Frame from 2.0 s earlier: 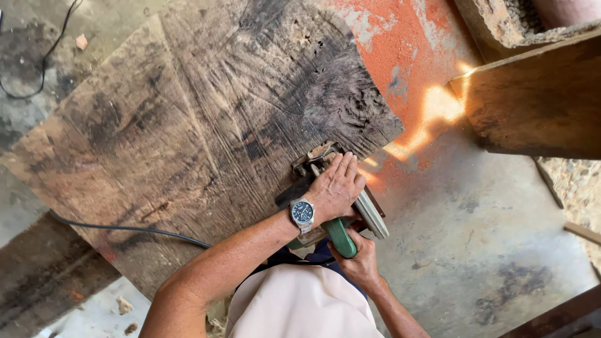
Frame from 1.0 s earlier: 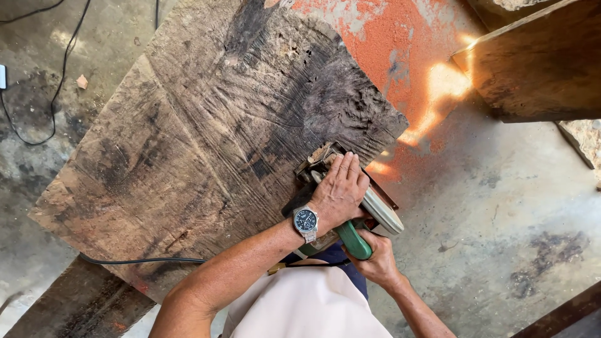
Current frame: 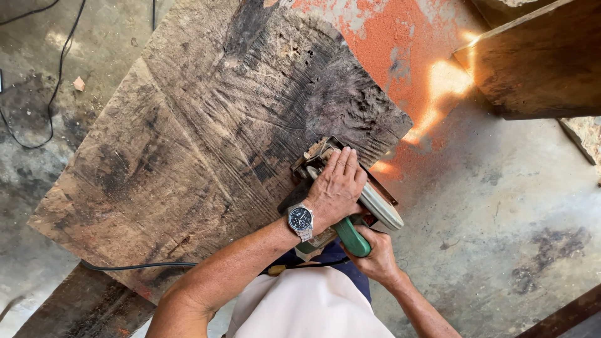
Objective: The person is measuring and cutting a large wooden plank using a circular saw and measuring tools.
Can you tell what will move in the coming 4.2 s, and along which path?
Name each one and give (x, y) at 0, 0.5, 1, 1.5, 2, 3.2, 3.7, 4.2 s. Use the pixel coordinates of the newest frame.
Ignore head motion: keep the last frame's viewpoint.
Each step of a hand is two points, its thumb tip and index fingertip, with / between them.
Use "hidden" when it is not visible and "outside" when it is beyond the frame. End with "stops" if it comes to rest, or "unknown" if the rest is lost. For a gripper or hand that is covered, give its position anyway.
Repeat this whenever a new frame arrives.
green circular saw: (339, 198) (338, 196) (334, 193) (330, 185) (318, 174) (311, 152) (302, 142) (297, 134)
left hand: (360, 201)/(357, 167) (358, 196)/(355, 163) (356, 194)/(353, 160) (351, 187)/(349, 151) (358, 262)/(346, 243) (322, 241)/(327, 221) stops
right hand: (341, 247)/(346, 232) (340, 245)/(346, 231) (336, 241)/(341, 229) (333, 233)/(335, 221) (333, 220)/(329, 208) (320, 198)/(325, 191) (312, 187)/(317, 176) (308, 178)/(314, 169)

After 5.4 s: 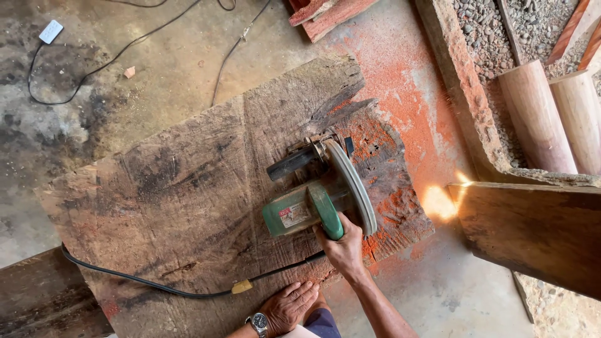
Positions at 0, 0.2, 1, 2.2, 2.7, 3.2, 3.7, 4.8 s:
green circular saw: (317, 186) (316, 181) (307, 164) (299, 144) (297, 132) (295, 122) (295, 111) (289, 96)
left hand: (304, 309)/(315, 291) (304, 309)/(315, 290) (308, 307)/(314, 287) (310, 308)/(315, 287) (310, 303)/(316, 288) (310, 303)/(317, 288) (312, 303)/(319, 289) (317, 306)/(322, 291)
right hand: (315, 227)/(322, 221) (313, 222)/(321, 218) (305, 203)/(312, 197) (297, 180)/(304, 175) (296, 169)/(301, 166) (293, 157)/(301, 154) (293, 146)/(300, 144) (286, 129)/(293, 126)

